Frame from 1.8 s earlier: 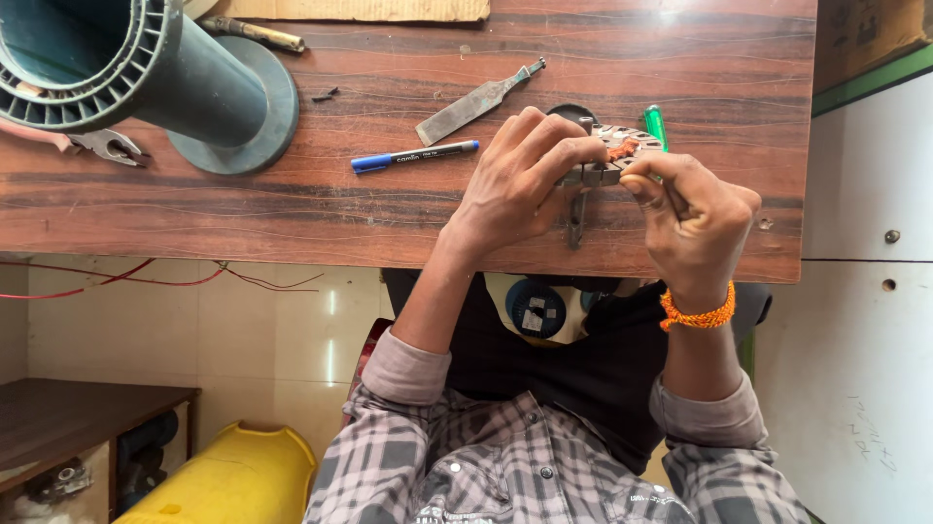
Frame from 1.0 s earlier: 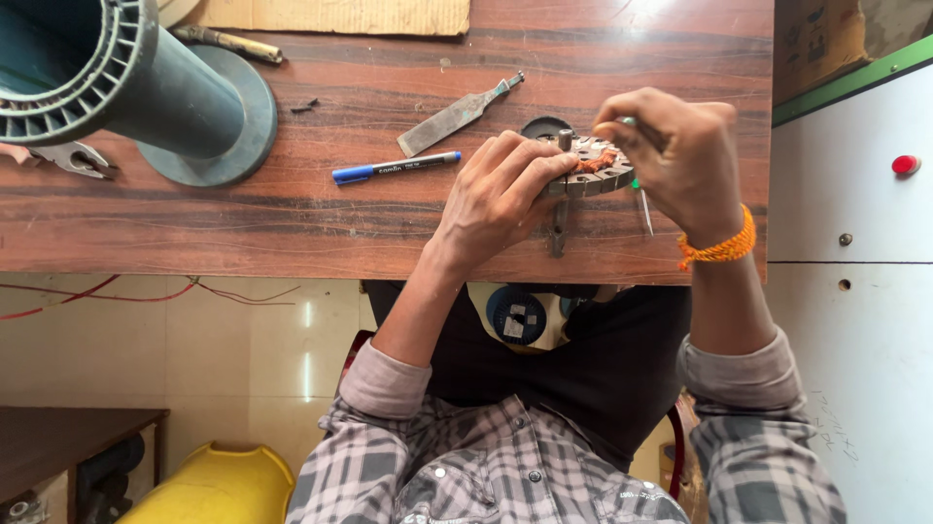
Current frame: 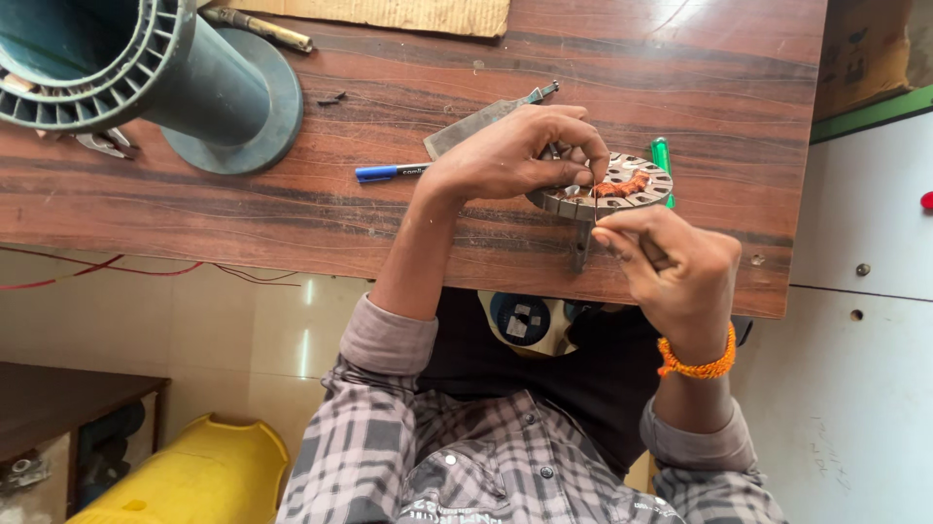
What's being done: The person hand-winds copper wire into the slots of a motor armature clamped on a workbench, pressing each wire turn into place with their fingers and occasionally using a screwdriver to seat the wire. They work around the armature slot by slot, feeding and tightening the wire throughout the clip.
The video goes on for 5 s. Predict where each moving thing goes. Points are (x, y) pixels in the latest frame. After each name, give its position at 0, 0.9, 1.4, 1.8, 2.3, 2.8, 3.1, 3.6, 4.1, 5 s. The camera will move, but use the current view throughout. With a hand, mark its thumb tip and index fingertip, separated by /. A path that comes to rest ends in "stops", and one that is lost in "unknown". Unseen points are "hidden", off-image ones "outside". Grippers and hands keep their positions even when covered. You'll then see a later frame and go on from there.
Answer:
slotted metal motor armature with copper windings: (602, 183) (577, 182) (585, 182) (585, 194) (588, 193) (589, 189) (590, 189) (595, 190) (583, 189) (584, 188)
thin copper wire strand: (596, 208) (589, 205) (584, 203) (592, 223) (594, 218) (608, 209) (600, 211) (586, 215) (572, 218) (590, 209)
left hand: (591, 186)/(597, 176) (545, 210)/(584, 184) (555, 218)/(576, 181) (545, 217)/(577, 201) (552, 221)/(580, 197) (564, 218)/(586, 193) (566, 220)/(586, 195) (606, 178)/(601, 133) (567, 177)/(577, 173) (560, 218)/(587, 189)
right hand: (603, 227)/(614, 220) (594, 240)/(599, 234) (589, 199)/(604, 195) (599, 221)/(611, 225) (597, 219)/(610, 213) (612, 206)/(619, 200) (621, 180)/(627, 172) (608, 130)/(629, 126) (578, 236)/(586, 232) (621, 242)/(625, 234)

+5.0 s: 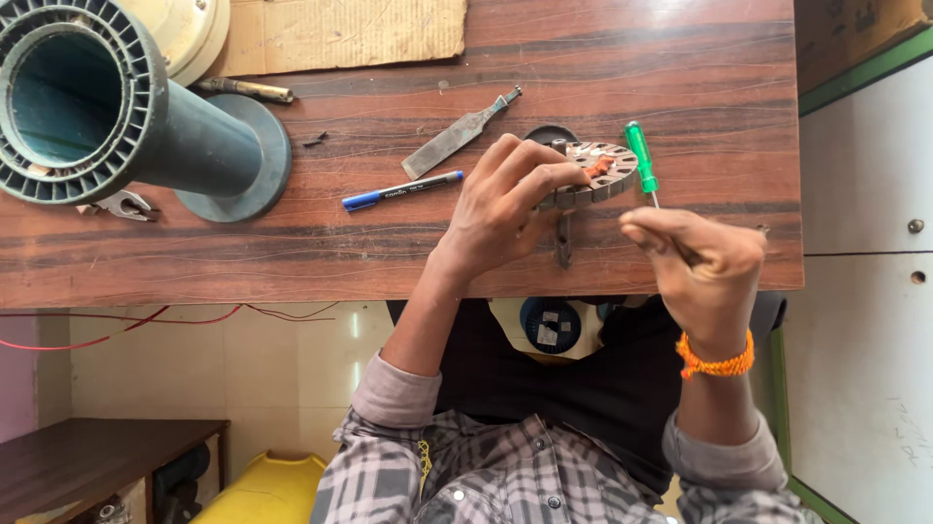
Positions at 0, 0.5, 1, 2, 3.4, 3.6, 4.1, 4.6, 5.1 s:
thin copper wire strand: (591, 193) (600, 185) (591, 129) (583, 200) hidden (620, 173) (615, 158) (611, 143) (612, 150)
left hand: (566, 208)/(583, 172) (574, 208)/(579, 154) (577, 203)/(577, 162) (575, 172)/(579, 166) (576, 200)/(600, 164) (576, 198)/(599, 163) (581, 200)/(602, 163) (588, 193)/(604, 158) (585, 191)/(591, 160)
right hand: (634, 223)/(637, 213) (608, 180)/(610, 164) (599, 108)/(594, 108) (593, 213)/(599, 205) (639, 178)/(648, 181) (627, 169)/(636, 164) (639, 176)/(648, 173) (618, 130)/(617, 123) (619, 139)/(627, 131)

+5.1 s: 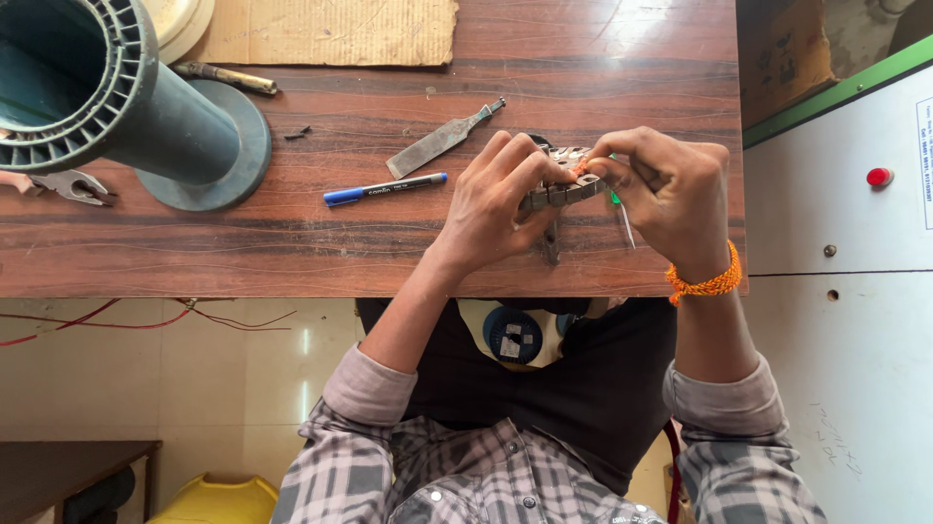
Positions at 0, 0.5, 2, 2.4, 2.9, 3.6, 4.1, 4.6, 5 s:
slotted metal motor armature with copper windings: (561, 175) (568, 176) (567, 180) (569, 179) (557, 187) (554, 195) (554, 190) stops
thin copper wire strand: (585, 167) (593, 167) (564, 223) (568, 215) (574, 201) (553, 213) (540, 220) (550, 214) (558, 209)
left hand: (557, 206)/(566, 176) (562, 207)/(568, 177) (562, 165)/(569, 155) (560, 207)/(582, 172) (548, 213)/(562, 187) (552, 178)/(559, 178) (538, 186)/(549, 180) (536, 229)/(552, 184) (538, 225)/(548, 182)
right hand: (591, 158)/(598, 151) (599, 158)/(608, 151) (573, 251)/(565, 247) (620, 220)/(629, 220) (575, 200)/(588, 188) (576, 170)/(586, 167) (538, 243)/(539, 240) (584, 241)/(582, 233) (572, 210)/(574, 196)

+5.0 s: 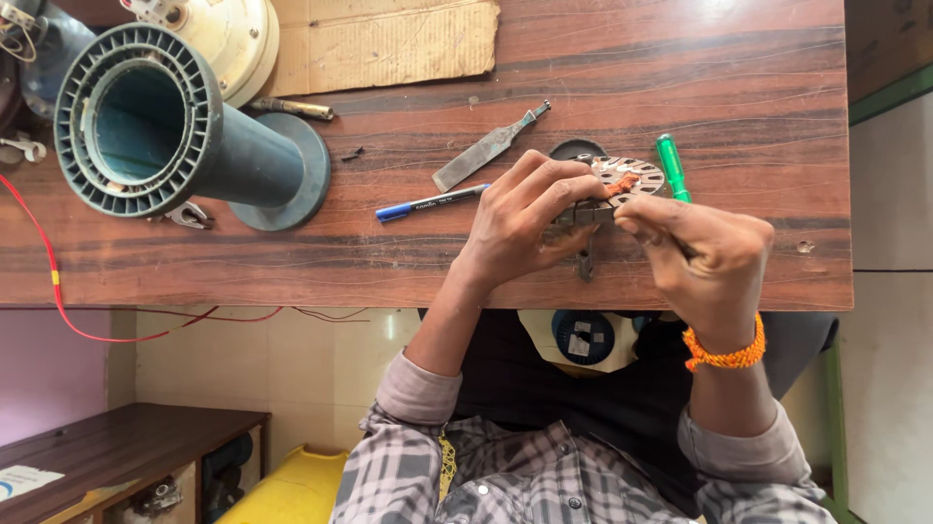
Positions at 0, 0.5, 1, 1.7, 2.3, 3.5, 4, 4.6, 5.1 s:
thin copper wire strand: (614, 211) hidden hidden (585, 212) (590, 213) hidden (612, 212) hidden hidden
left hand: (594, 227)/(601, 183) (600, 228)/(608, 187) (604, 226)/(591, 128) (590, 190)/(601, 177) (595, 183)/(608, 168) (592, 237)/(598, 201) (596, 238)/(606, 188) (599, 230)/(612, 191) (617, 184)/(617, 169)
right hand: (630, 211)/(631, 196) (630, 205)/(635, 196) (623, 127)/(624, 121) (595, 226)/(601, 213) (600, 232)/(600, 225) (633, 228)/(635, 214) (628, 213)/(628, 199) (631, 142)/(623, 136) (637, 138)/(633, 132)

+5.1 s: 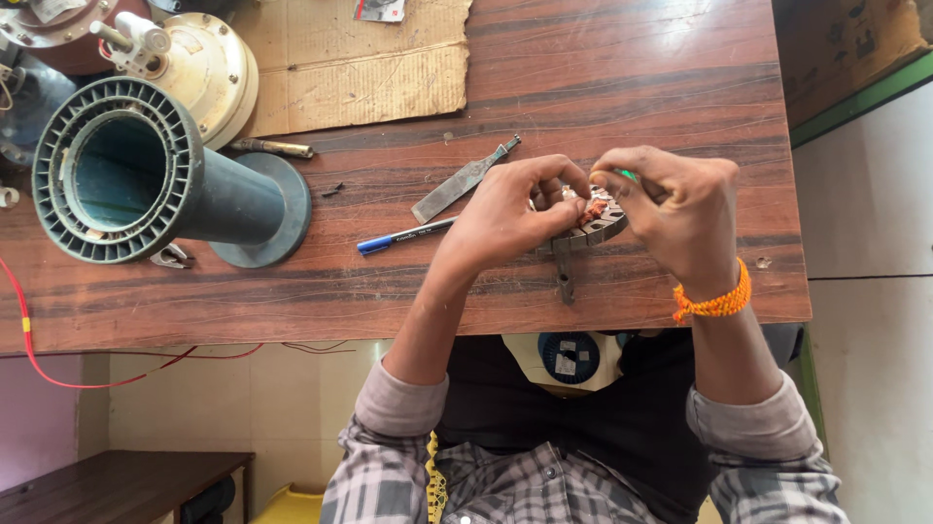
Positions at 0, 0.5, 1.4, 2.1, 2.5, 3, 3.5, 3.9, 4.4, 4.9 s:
thin copper wire strand: hidden (564, 249) (557, 250) hidden hidden hidden hidden (576, 228) (589, 227) (603, 226)
left hand: (586, 208)/(585, 193) (559, 223)/(567, 208) (553, 230)/(562, 212) (545, 246)/(568, 222) (569, 252)/(566, 217) (585, 248)/(585, 163) (579, 196)/(581, 194) (579, 202)/(584, 198) (591, 266)/(590, 214) (577, 236)/(587, 202)
right hand: (601, 166)/(597, 160) (574, 263)/(576, 248) (582, 270)/(578, 260) (610, 259)/(617, 249) (603, 244)/(611, 238) (610, 173)/(600, 159) (609, 187)/(611, 179) (579, 245)/(582, 237) (596, 281)/(595, 272) (611, 225)/(614, 217)

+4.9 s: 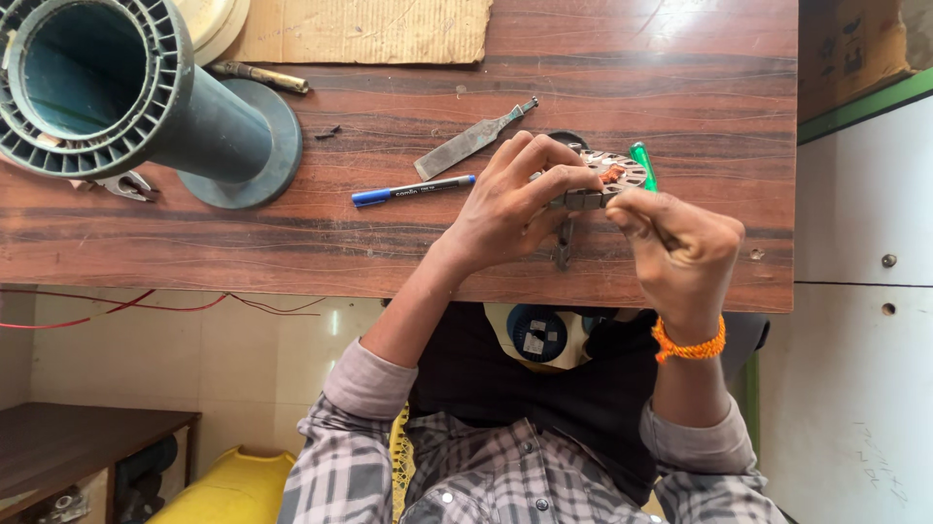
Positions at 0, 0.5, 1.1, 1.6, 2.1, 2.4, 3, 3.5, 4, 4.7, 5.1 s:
thin copper wire strand: (606, 204) hidden hidden (586, 194) (593, 186) (597, 181) (606, 170) hidden hidden (618, 159) (625, 159)
left hand: (576, 213)/(595, 177) (584, 200)/(614, 173) (616, 162)/(614, 117) (585, 175)/(592, 167) (589, 201)/(597, 165) (591, 208)/(610, 164) (586, 198)/(597, 168) (586, 201)/(597, 171) (587, 198)/(592, 173) (598, 197)/(598, 168) (601, 196)/(599, 169)
right hand: (615, 204)/(619, 196) (622, 158)/(622, 153) (624, 105)/(627, 100) (590, 211)/(597, 202) (607, 236)/(599, 229) (649, 220)/(652, 212) (610, 171)/(613, 168) (640, 173)/(639, 162) (634, 178)/(631, 166) (625, 154)/(620, 147) (636, 150)/(629, 142)

